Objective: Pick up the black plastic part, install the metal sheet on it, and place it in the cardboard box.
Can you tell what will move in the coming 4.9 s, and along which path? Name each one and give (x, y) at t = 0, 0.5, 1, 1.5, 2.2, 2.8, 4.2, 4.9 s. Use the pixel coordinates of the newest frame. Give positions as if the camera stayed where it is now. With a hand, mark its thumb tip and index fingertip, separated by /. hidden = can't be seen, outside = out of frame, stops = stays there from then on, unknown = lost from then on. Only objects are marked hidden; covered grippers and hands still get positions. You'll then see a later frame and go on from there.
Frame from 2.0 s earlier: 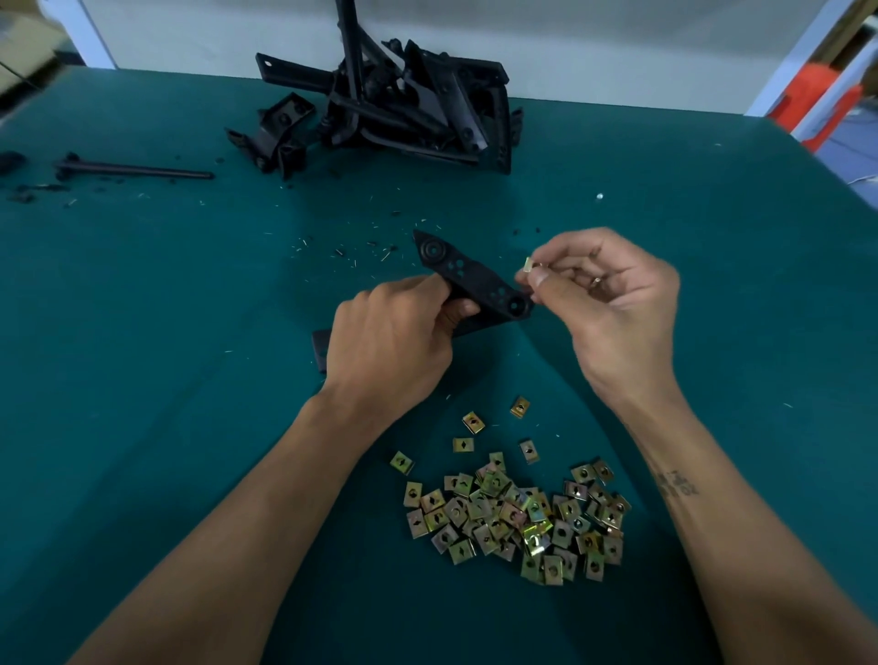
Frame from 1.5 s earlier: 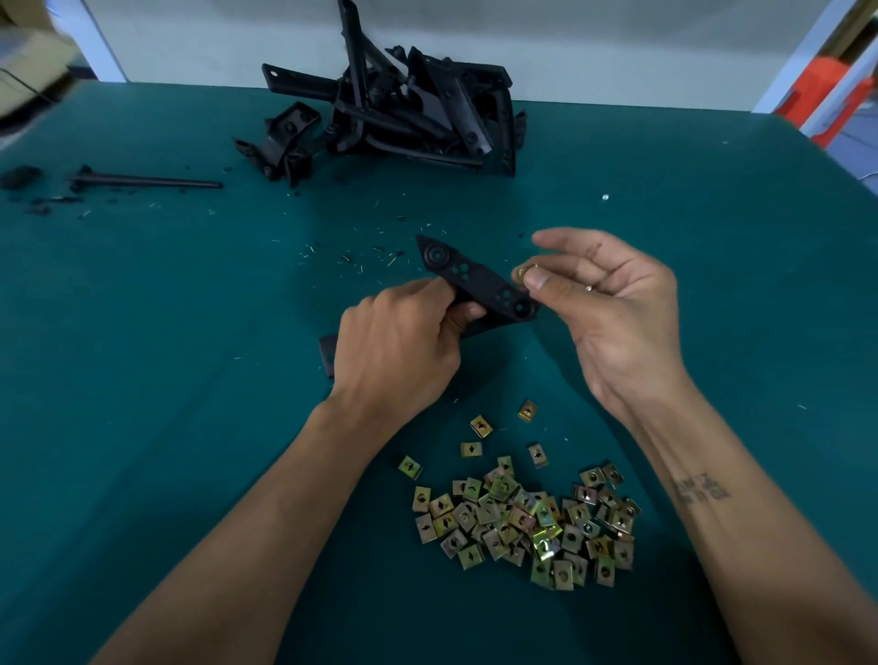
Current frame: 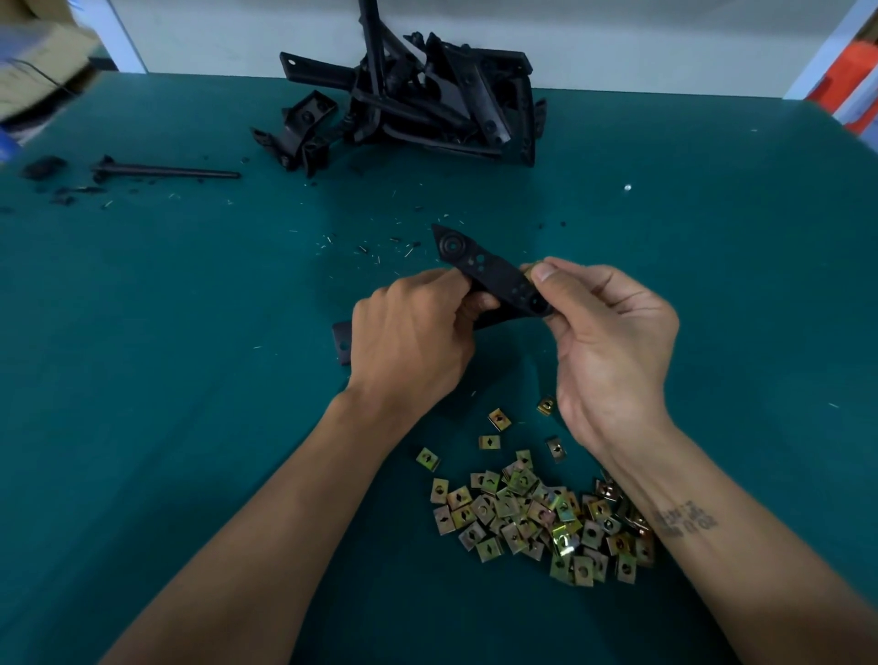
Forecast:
black plastic bracket: (491, 280) (492, 281) (485, 279) (482, 281) (484, 286) (474, 269) (512, 305) (519, 310)
brass metal clip: (530, 273) (532, 273) (529, 279) (524, 281) (516, 295) (504, 268) (543, 325) (547, 330)
brass metal clip: (546, 406) (546, 406) (546, 406) (546, 406) (546, 406) (545, 403) (535, 273) (526, 282)
left hand: (481, 281)/(459, 300) (481, 281)/(457, 305) (474, 280)/(460, 298) (468, 289)/(457, 299) (471, 288)/(455, 304) (472, 272)/(448, 290) (511, 312)/(477, 323) (512, 317)/(491, 320)
right hand: (534, 279)/(544, 275) (535, 272)/(546, 270) (543, 277)/(543, 289) (524, 309)/(533, 285) (500, 327)/(523, 293) (544, 411)/(543, 398) (539, 272)/(543, 264) (532, 274)/(528, 279)

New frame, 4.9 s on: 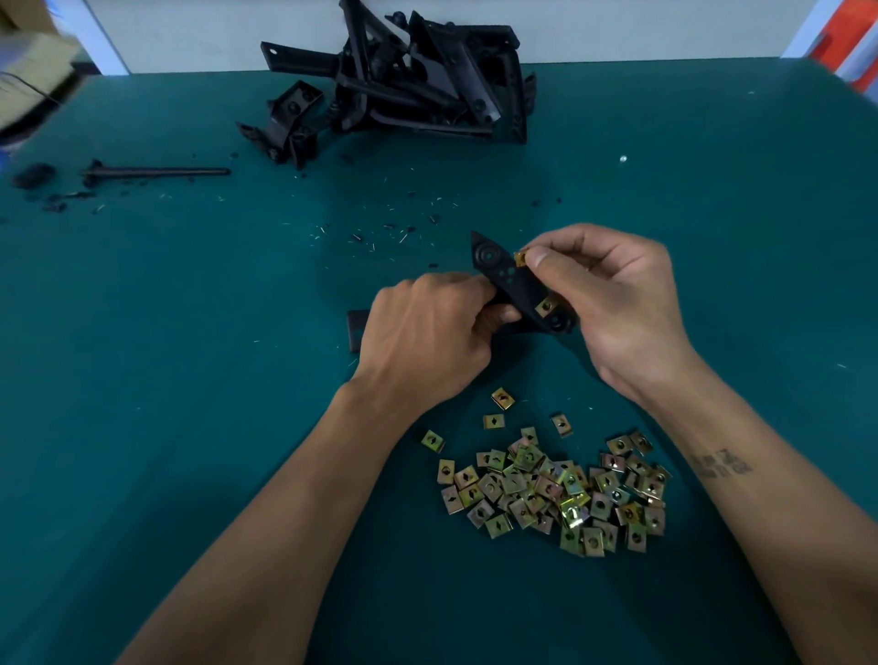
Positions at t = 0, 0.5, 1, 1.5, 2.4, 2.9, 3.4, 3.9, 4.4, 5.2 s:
black plastic bracket: (517, 288) (516, 292) (516, 295) (513, 292) (498, 292) (515, 294) (511, 281) (523, 291) (520, 288) (517, 282)
brass metal clip: (521, 258) (518, 268) (522, 263) (515, 264) (503, 281) (509, 274) (499, 260) (513, 272) (508, 270) (503, 264)
left hand: (510, 295)/(489, 300) (512, 296)/(484, 305) (514, 301)/(489, 308) (502, 302)/(479, 313) (481, 314)/(465, 326) (502, 305)/(478, 319) (477, 312)/(466, 311) (482, 323)/(475, 320) (479, 321)/(470, 320) (478, 307)/(465, 315)
right hand: (528, 250)/(524, 255) (525, 257)/(519, 266) (528, 252)/(517, 259) (529, 250)/(513, 255) (518, 266)/(498, 283) (515, 262)/(510, 267) (501, 299)/(512, 256) (503, 294)/(523, 273) (502, 295)/(517, 275) (496, 277)/(513, 267)

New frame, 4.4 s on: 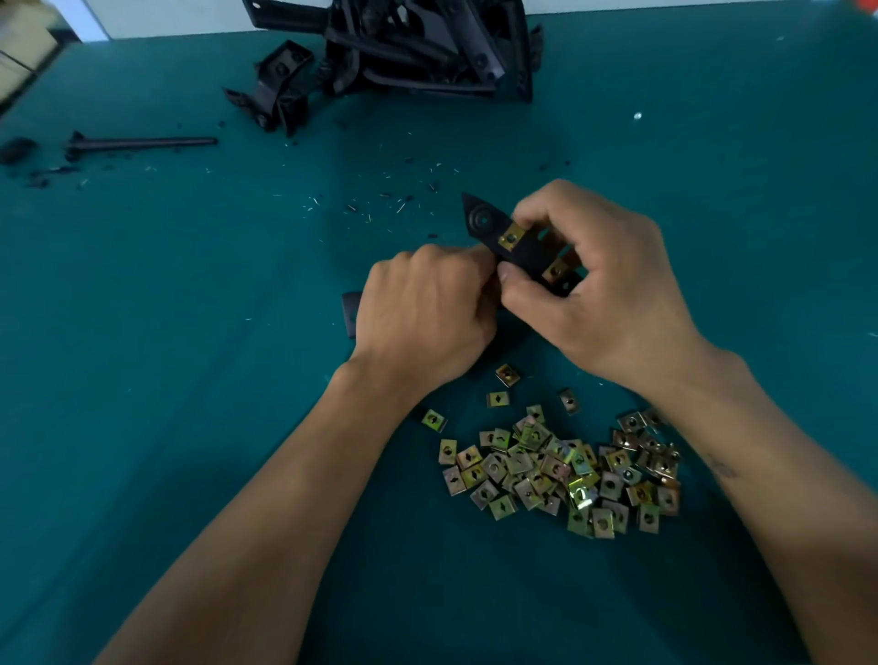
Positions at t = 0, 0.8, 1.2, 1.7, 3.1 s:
black plastic bracket: (525, 256) (521, 250) (537, 275) (522, 258) (486, 244)
brass metal clip: (556, 271) (545, 265) (569, 288) hidden (512, 250)
brass metal clip: (512, 236) (505, 230) (526, 258) (510, 240) (465, 223)
left hand: (482, 294)/(471, 293) (480, 279)/(466, 288) (490, 299)/(473, 309) (488, 275)/(474, 296) (471, 259)/(447, 287)
right hand: (505, 265)/(521, 242) (499, 245)/(517, 235) (515, 271)/(563, 273) (499, 254)/(550, 262) (492, 254)/(534, 258)

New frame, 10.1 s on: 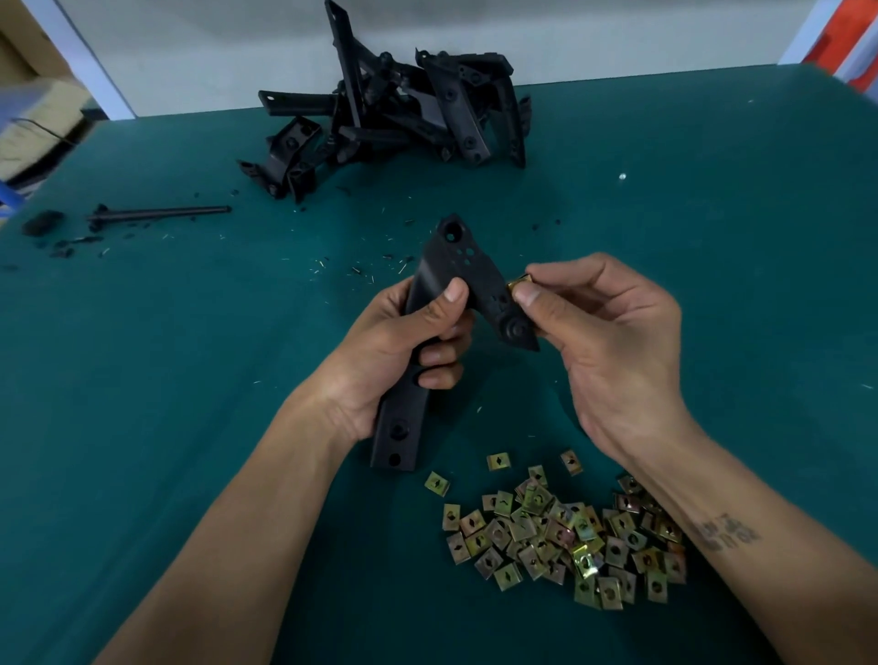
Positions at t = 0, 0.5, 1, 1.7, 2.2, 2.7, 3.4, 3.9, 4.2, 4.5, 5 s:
brass metal clip: (519, 284) (519, 284) (519, 287) (523, 284) (523, 288) (526, 292) (518, 294) (527, 285) (534, 285) (526, 293) (536, 294)
left hand: (463, 290)/(451, 307) (470, 291)/(460, 320) (470, 298)/(464, 322) (474, 294)/(462, 319) (470, 297)/(464, 322) (477, 294)/(468, 318) (474, 302)/(479, 327) (474, 297)/(476, 326) stops
right hand: (522, 297)/(534, 280) (531, 300)/(543, 289) (516, 301)/(534, 295) (523, 295)/(536, 277) (524, 297)/(548, 298) (546, 284)/(549, 318) (520, 310)/(535, 311) (527, 297)/(552, 303) (530, 297)/(556, 300) (534, 302)/(554, 307) (531, 306)/(556, 309)

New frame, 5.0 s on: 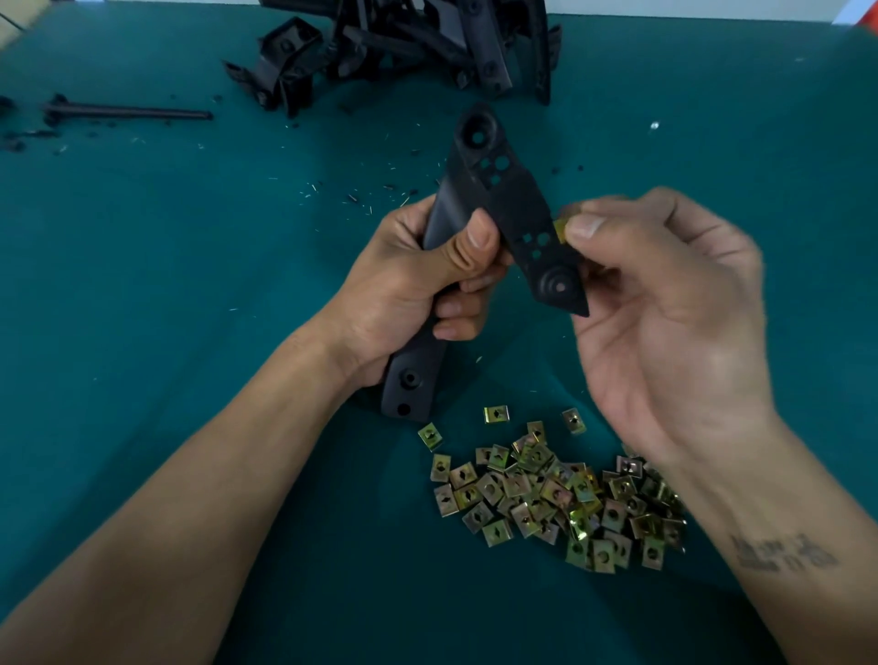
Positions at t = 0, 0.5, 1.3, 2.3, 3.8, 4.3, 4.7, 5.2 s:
black plastic bracket: (450, 230) (447, 231) (448, 234) (426, 234) (423, 234) (464, 263) (468, 251) (478, 252)
brass metal clip: (562, 229) (552, 233) (535, 247) (507, 207) (510, 208) (563, 271) (563, 259) (573, 266)
brass metal clip: (497, 414) (497, 414) (497, 414) (492, 416) (561, 225) (577, 206) (575, 201) (578, 190)
left hand: (503, 220)/(497, 255) (502, 227)/(488, 265) (501, 228)/(491, 265) (428, 156)/(476, 237) (416, 150)/(477, 221) (508, 222)/(499, 256) (509, 224)/(487, 261) (522, 232)/(498, 266)
right hand: (559, 238)/(590, 243) (553, 232)/(584, 226) (560, 287)/(561, 228) (486, 419)/(489, 406) (562, 234)/(578, 226) (590, 216)/(588, 186) (596, 210)/(607, 186) (599, 203)/(613, 189)

